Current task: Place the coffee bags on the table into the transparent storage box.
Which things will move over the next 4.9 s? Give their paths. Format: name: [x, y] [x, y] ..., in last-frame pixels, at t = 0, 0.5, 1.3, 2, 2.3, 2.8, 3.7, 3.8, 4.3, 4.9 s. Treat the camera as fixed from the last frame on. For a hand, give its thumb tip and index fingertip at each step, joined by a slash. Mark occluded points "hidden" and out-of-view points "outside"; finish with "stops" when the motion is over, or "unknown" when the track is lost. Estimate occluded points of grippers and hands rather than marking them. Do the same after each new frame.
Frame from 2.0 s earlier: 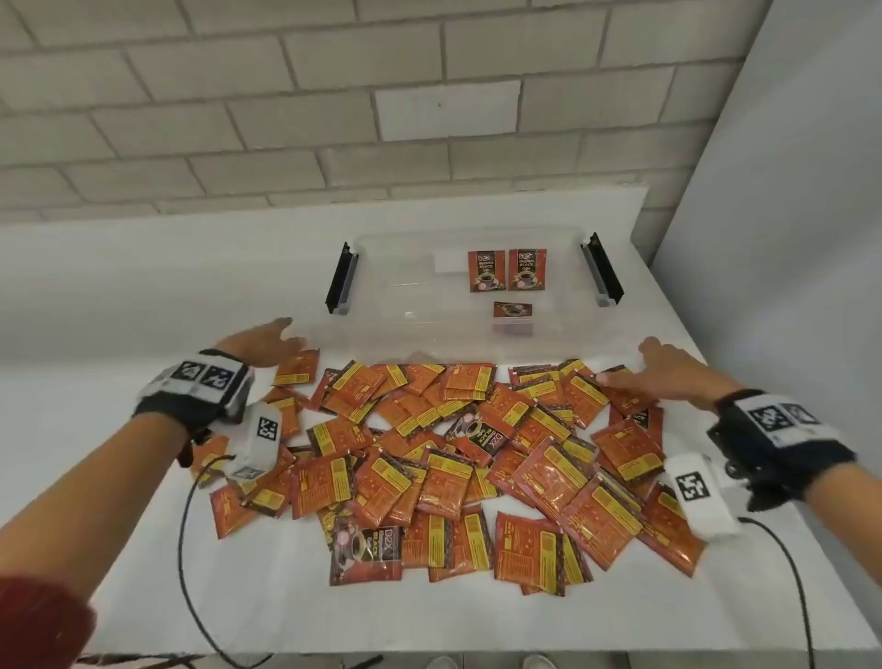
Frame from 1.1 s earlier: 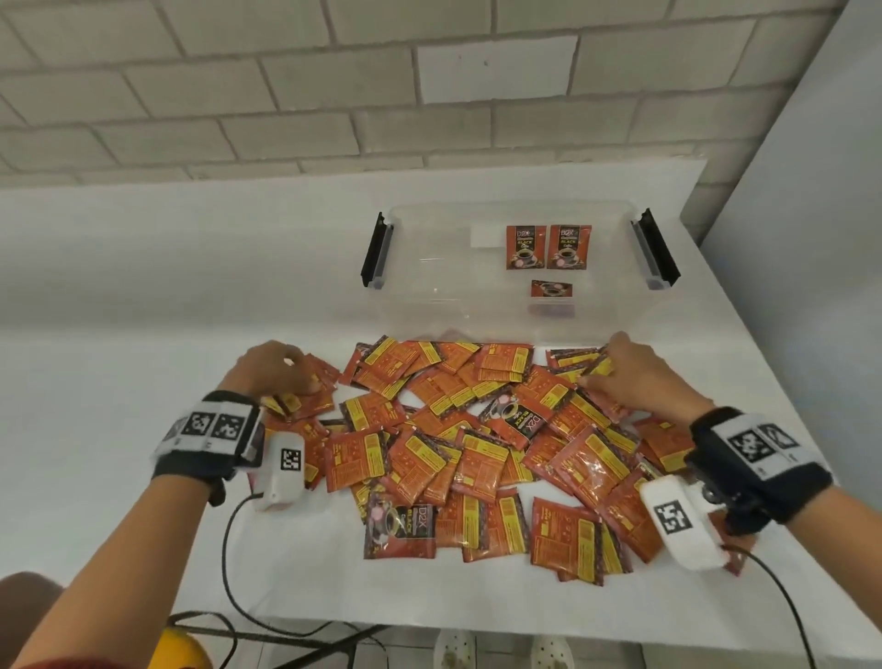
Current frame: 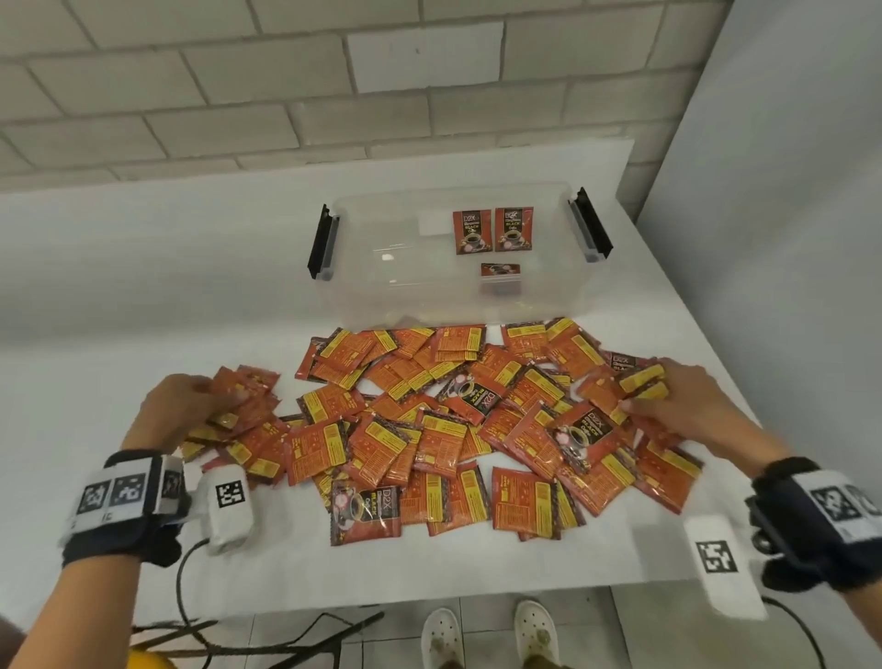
bunch of orange coffee bags: [244, 396] [211, 373] [219, 422] [260, 222] [388, 190] [437, 257] stops
bunch of orange coffee bags: [641, 393] [700, 394] [643, 401] [628, 323] [547, 208] [492, 260] stops
bunch of orange coffee bags: hidden hidden hidden hidden hidden hidden [456, 358] [457, 364] [466, 364] [557, 352]
left hand: [251, 396]/[232, 404] [216, 357]/[210, 364] [228, 412]/[217, 415] [248, 209]/[254, 200] [388, 185]/[387, 177] [441, 258]/[419, 221] [378, 364]/[391, 340] [369, 355]/[384, 340] [366, 362]/[331, 341] [383, 366]/[370, 360]
right hand: [617, 402]/[632, 382] [660, 401]/[668, 383] [603, 400]/[629, 368] [607, 320]/[623, 289] [529, 200]/[549, 174] [494, 264]/[491, 240] [450, 355]/[462, 361] [450, 365]/[464, 360] [458, 368]/[471, 342] [541, 356]/[568, 335]

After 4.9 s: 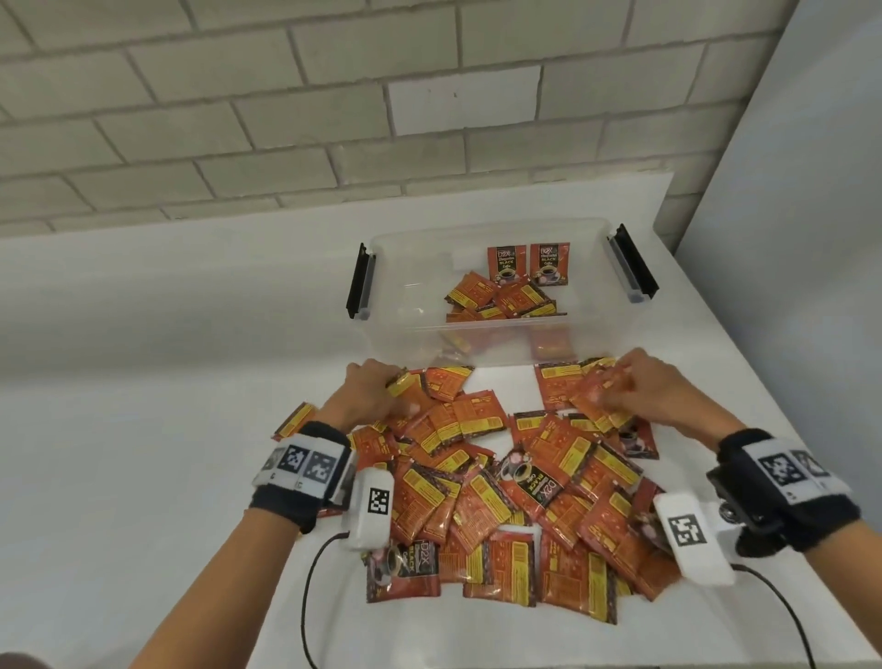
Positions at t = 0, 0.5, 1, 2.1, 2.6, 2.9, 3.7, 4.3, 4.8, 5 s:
bunch of orange coffee bags: [404, 393] [401, 388] [355, 401] [307, 419] [319, 406] [324, 405] [282, 462] [276, 415] [449, 268] [460, 274]
bunch of orange coffee bags: [601, 396] [609, 382] [661, 405] [623, 380] [553, 390] [545, 388] [570, 452] [575, 375] [547, 266] [533, 288]
left hand: [419, 407]/[406, 400] [413, 392]/[404, 378] [371, 402]/[363, 396] [321, 426]/[303, 426] [336, 418]/[324, 407] [335, 414]/[316, 399] [293, 474]/[287, 448] [292, 415]/[288, 396] [460, 270]/[457, 262] [479, 292]/[474, 276]
right hand: [584, 400]/[611, 378] [591, 407]/[622, 371] [642, 411]/[661, 374] [609, 380]/[629, 363] [540, 395]/[555, 381] [517, 402]/[555, 378] [563, 456]/[566, 423] [568, 379]/[570, 340] [525, 271]/[536, 263] [524, 278]/[538, 266]

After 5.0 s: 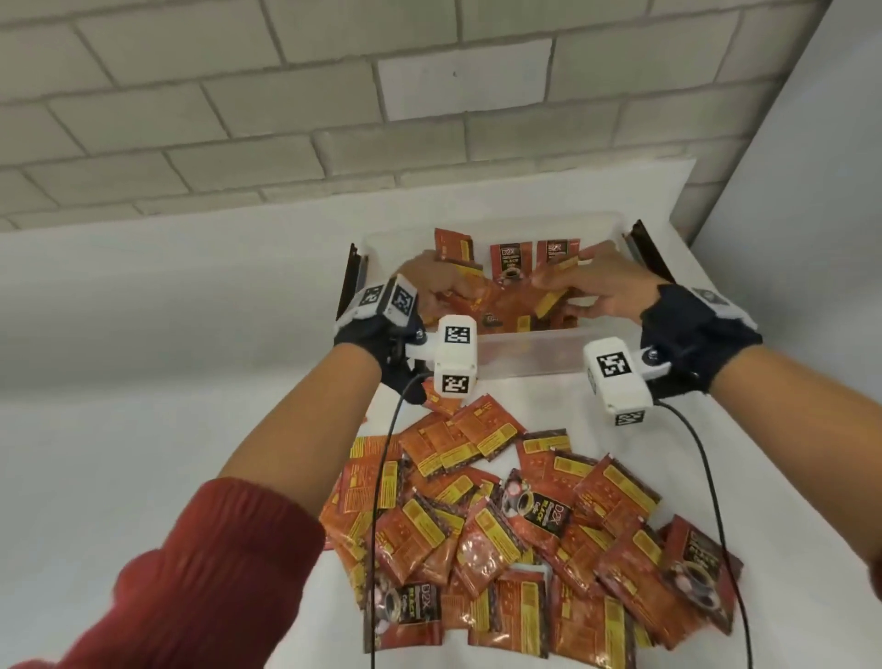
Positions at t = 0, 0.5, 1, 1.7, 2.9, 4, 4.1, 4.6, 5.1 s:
bunch of orange coffee bags: [462, 279] [447, 307] stops
bunch of orange coffee bags: [331, 434] [335, 425] [338, 417] [270, 452] [358, 493] [354, 471] [388, 531] [387, 519] [335, 504]
bunch of orange coffee bags: [444, 401] [444, 401] [441, 400] [454, 409] [482, 403] [539, 453] [557, 503] [561, 479] [739, 574]
left hand: [483, 301]/[477, 281] [448, 290]/[440, 274] [339, 405]/[327, 382] [288, 451]/[275, 448] [367, 506]/[370, 472] [369, 480]/[362, 467] [408, 542]/[395, 518] [402, 529]/[386, 506] [352, 501]/[344, 494]
right hand: [533, 286]/[549, 273] [539, 288]/[545, 281] [447, 416]/[433, 387] [441, 434]/[440, 375] [484, 390]/[482, 371] [524, 478]/[524, 423] [543, 531]/[541, 471] [543, 496]/[553, 459] [705, 588]/[723, 544]

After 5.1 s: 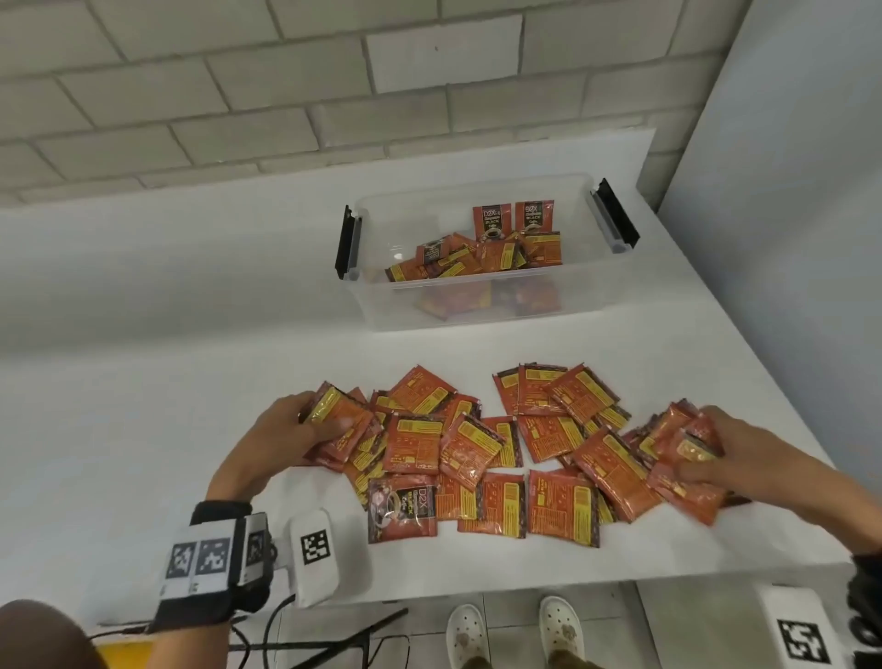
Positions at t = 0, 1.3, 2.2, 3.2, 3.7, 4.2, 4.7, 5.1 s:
bunch of orange coffee bags: [339, 423] [460, 247] [450, 257] [450, 257] [450, 257] [450, 257] hidden hidden
bunch of orange coffee bags: [686, 461] [522, 243] [519, 242] [519, 242] [519, 242] [519, 242] hidden hidden
bunch of orange coffee bags: [420, 393] [420, 393] [420, 393] [371, 415] [381, 379] [389, 413] [407, 255] [457, 247]
bunch of orange coffee bags: [579, 393] [579, 393] [577, 393] [575, 345] [580, 438] [580, 390] [544, 222] [525, 238]
left hand: [355, 418]/[346, 415] [485, 245]/[439, 226] [442, 353]/[454, 336] [371, 417]/[363, 409] [387, 377]/[375, 348] [398, 399]/[388, 389] [413, 237]/[399, 224] [453, 245]/[438, 216]
right hand: [658, 474]/[675, 441] [526, 247]/[535, 213] [534, 378]/[527, 340] [579, 339]/[581, 331] [574, 433]/[578, 392] [581, 385]/[576, 350] [561, 219]/[562, 185] [530, 244]/[537, 198]

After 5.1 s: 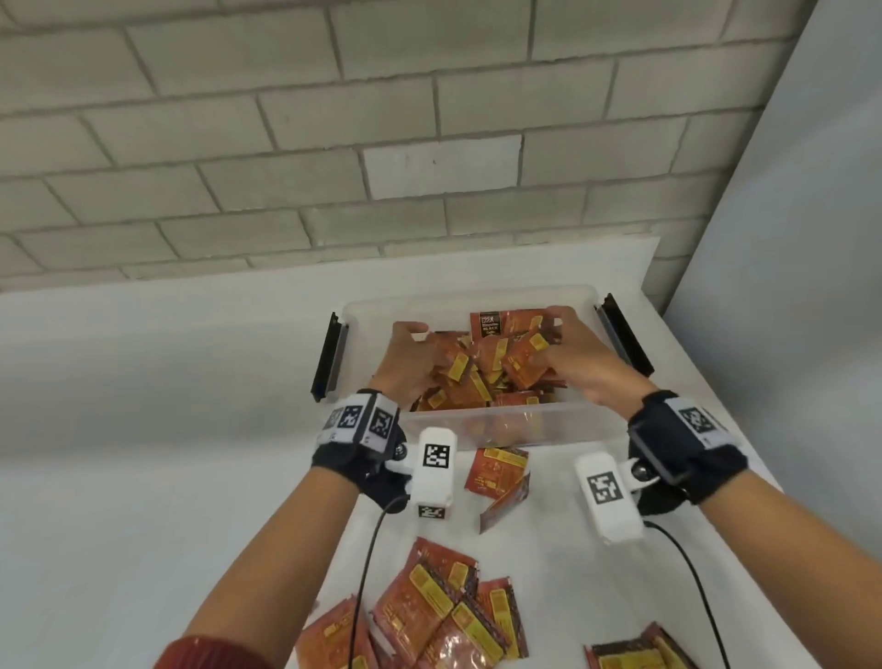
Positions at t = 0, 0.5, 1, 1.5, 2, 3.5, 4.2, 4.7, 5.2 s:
bunch of orange coffee bags: [270, 638] [270, 638] [271, 608] [293, 543] [452, 482] [507, 476] [463, 350] [461, 359] [453, 368]
bunch of orange coffee bags: [631, 655] [631, 655] outside [630, 566] [516, 498] [611, 545] [535, 343] [520, 365] [514, 373]
left hand: [445, 363]/[430, 330] [414, 377]/[412, 342] [267, 644]/[280, 558] [293, 544]/[287, 553] [461, 478]/[459, 472] [507, 473]/[505, 457] [466, 362]/[459, 332] [459, 391]/[438, 317] [400, 551]/[406, 481]
right hand: [530, 366]/[537, 314] [536, 373]/[531, 336] outside/[640, 582] [617, 601]/[618, 569] [509, 517]/[513, 499] [625, 582]/[603, 533] [527, 363]/[528, 331] [529, 372]/[534, 317] [533, 659]/[527, 540]

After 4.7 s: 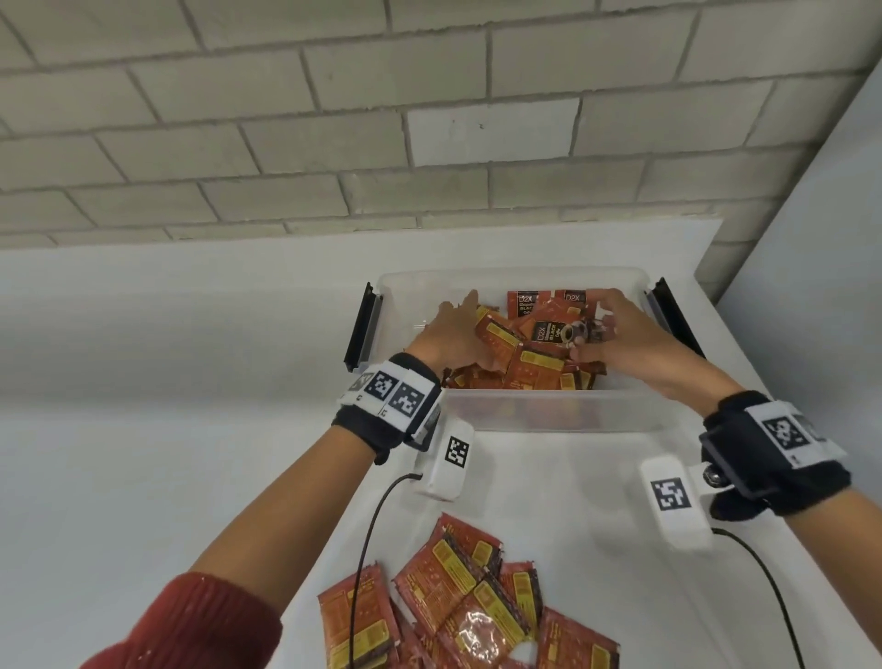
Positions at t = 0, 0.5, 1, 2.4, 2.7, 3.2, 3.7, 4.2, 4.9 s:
bunch of orange coffee bags: [358, 618] [358, 618] [376, 618] [434, 591] [477, 388] [505, 335] [502, 355] stops
bunch of orange coffee bags: [577, 643] [577, 643] [582, 661] [537, 574] [584, 395] [573, 330] [555, 345] stops
bunch of orange coffee bags: hidden hidden hidden [457, 658] [457, 658] [457, 658] [457, 658] [452, 657] outside
bunch of orange coffee bags: hidden hidden hidden hidden [469, 542] [469, 542] [469, 542] [463, 564] [595, 643]
left hand: [492, 370]/[474, 293] [427, 526]/[436, 457] [389, 614]/[389, 514] [461, 585]/[435, 557] [496, 376]/[476, 352] [525, 330]/[500, 302] [495, 430]/[493, 393] [445, 658]/[429, 591] outside/[497, 665]
right hand: [568, 355]/[578, 298] [558, 647]/[557, 528] outside/[586, 632] [544, 607]/[572, 580] [577, 432]/[588, 412] [565, 352]/[581, 313] [518, 478]/[509, 456] [481, 579]/[416, 538] outside/[545, 586]

